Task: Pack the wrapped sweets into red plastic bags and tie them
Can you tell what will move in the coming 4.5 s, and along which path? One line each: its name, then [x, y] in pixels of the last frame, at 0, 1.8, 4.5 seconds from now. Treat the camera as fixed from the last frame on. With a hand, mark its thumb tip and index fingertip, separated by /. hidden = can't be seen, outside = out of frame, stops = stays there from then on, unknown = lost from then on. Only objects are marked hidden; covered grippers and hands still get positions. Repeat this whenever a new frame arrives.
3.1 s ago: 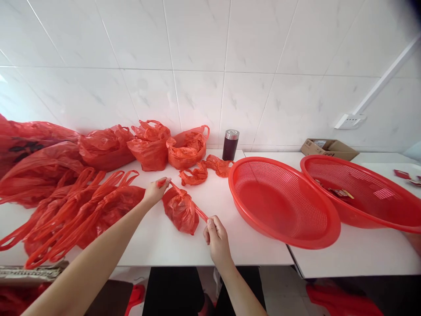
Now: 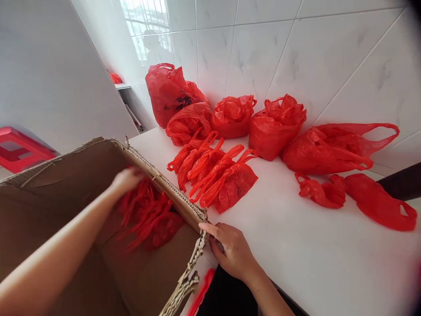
tied red plastic bag: [234, 186] [155, 219] hidden
tied red plastic bag: hidden [222, 181] [147, 208]
large cardboard box: [105, 233] [111, 246] [115, 244]
left hand: [139, 158]/[135, 159] [157, 182]/[156, 183] [164, 160]/[158, 159]

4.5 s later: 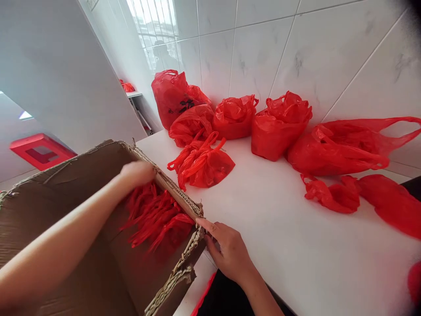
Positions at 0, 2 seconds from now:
large cardboard box: [105, 233] [90, 247]
left hand: [163, 159]/[158, 158] [195, 154]/[190, 151]

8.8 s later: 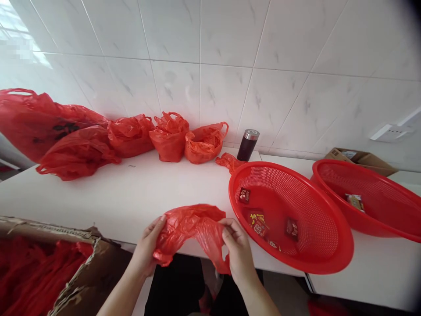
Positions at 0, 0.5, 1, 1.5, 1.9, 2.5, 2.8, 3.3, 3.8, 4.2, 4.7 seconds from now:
red plastic bag: [192, 230] [198, 233] [202, 242] [179, 227] [193, 234] [187, 232] [185, 231] [197, 241] [199, 239] [203, 234] [205, 229]
dark red wrapped sweet: [245, 196] [245, 196] [245, 196] [245, 196] [245, 196] [245, 196] [245, 196] [245, 196] [251, 187] [212, 207] [204, 225]
red and white wrapped sweet: [260, 229] [260, 229] [260, 229] [260, 229] [260, 229] [260, 229] [260, 229] [260, 229] [260, 229] [262, 222] [264, 214]
left hand: [169, 219]/[171, 222] [167, 222]/[167, 214] [173, 226]/[172, 213] [143, 222]/[145, 205] [165, 225]/[161, 210] [159, 223]/[164, 218] [155, 222]/[161, 209] [164, 228]/[174, 212] [168, 228]/[173, 210] [176, 226]/[179, 207] [177, 224]/[178, 205]
right hand: [221, 228]/[218, 229] [244, 230]/[240, 223] [190, 255]/[172, 251] [209, 245]/[205, 226] [197, 227]/[189, 229] [206, 244]/[202, 230] [216, 251]/[204, 232] [215, 217]/[207, 198] [251, 196]/[247, 189] [213, 202]/[209, 200] [258, 230]/[244, 207]

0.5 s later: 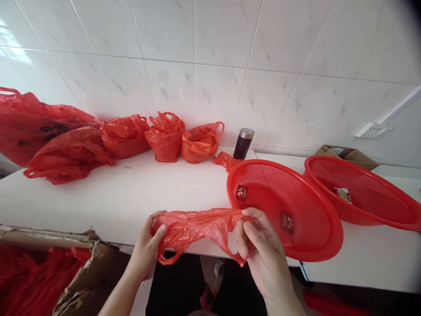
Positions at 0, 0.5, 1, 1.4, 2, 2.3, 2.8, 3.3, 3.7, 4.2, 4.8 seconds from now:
red plastic bag: [199, 230] [202, 238] [179, 226] [192, 232] [186, 230] [185, 229] [197, 239] [199, 236] [203, 232] [205, 227] [201, 227]
dark red wrapped sweet: [241, 193] [241, 193] [241, 193] [241, 193] [241, 193] [241, 193] [241, 193] [248, 184] [212, 204] [204, 222] [204, 222]
red and white wrapped sweet: [257, 224] [257, 224] [257, 224] [257, 224] [257, 224] [257, 224] [257, 224] [257, 224] [259, 217] [261, 210] [263, 201]
left hand: [167, 221]/[166, 213] [174, 224]/[172, 212] [143, 222]/[144, 205] [166, 224]/[160, 209] [159, 222]/[164, 217] [154, 221]/[160, 209] [165, 227]/[174, 211] [169, 227]/[173, 209] [177, 224]/[178, 206] [178, 223]/[177, 204] [175, 225]/[174, 208]
right hand: [245, 223]/[240, 217] [192, 251]/[175, 248] [210, 241]/[205, 223] [197, 225]/[189, 227] [207, 240]/[202, 228] [216, 246]/[204, 229] [216, 212]/[207, 194] [248, 192]/[244, 186] [213, 199]/[209, 197] [256, 224]/[242, 203] [260, 203]/[257, 199]

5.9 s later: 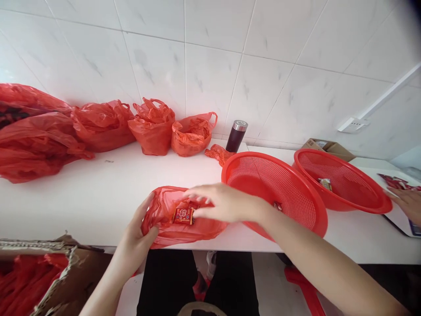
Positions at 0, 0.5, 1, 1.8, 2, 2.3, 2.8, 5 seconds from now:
red plastic bag: [184, 217] [185, 217] [180, 214] [185, 212] [185, 211] [186, 210] [187, 209] [205, 200]
red sweet packet with yellow lettering: [245, 201] [243, 197] [187, 212] [185, 206] [185, 206] [185, 206] [185, 206] hidden
small clear-edged wrapped sweet: [265, 227] [265, 227] [271, 212] [278, 193] [279, 189] [274, 185] [219, 189] hidden
dark red wrapped sweet: [278, 207] [278, 207] [278, 207] [286, 195] [288, 193] [277, 184] [226, 170] hidden
right hand: [196, 212]/[185, 197] [248, 210]/[241, 191] [187, 209]/[187, 191] unknown

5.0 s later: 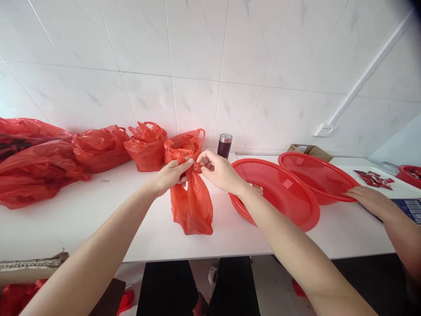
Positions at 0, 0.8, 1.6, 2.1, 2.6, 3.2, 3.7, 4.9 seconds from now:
red plastic bag: [191, 204] [187, 210] [186, 214] [193, 209] [192, 206] [186, 207] [182, 211] hidden
left hand: [194, 160]/[193, 173] [181, 182]/[191, 178] [185, 184]/[185, 190] [187, 182]/[185, 188] [189, 184]/[184, 185] [186, 182]/[182, 183] [177, 178]/[174, 177] unknown
right hand: [205, 169]/[201, 165] [190, 183]/[187, 189] [194, 207]/[200, 204] [211, 200]/[214, 199] [208, 202]/[206, 195] [195, 209]/[198, 213] [207, 213]/[210, 223] [204, 186]/[204, 179]

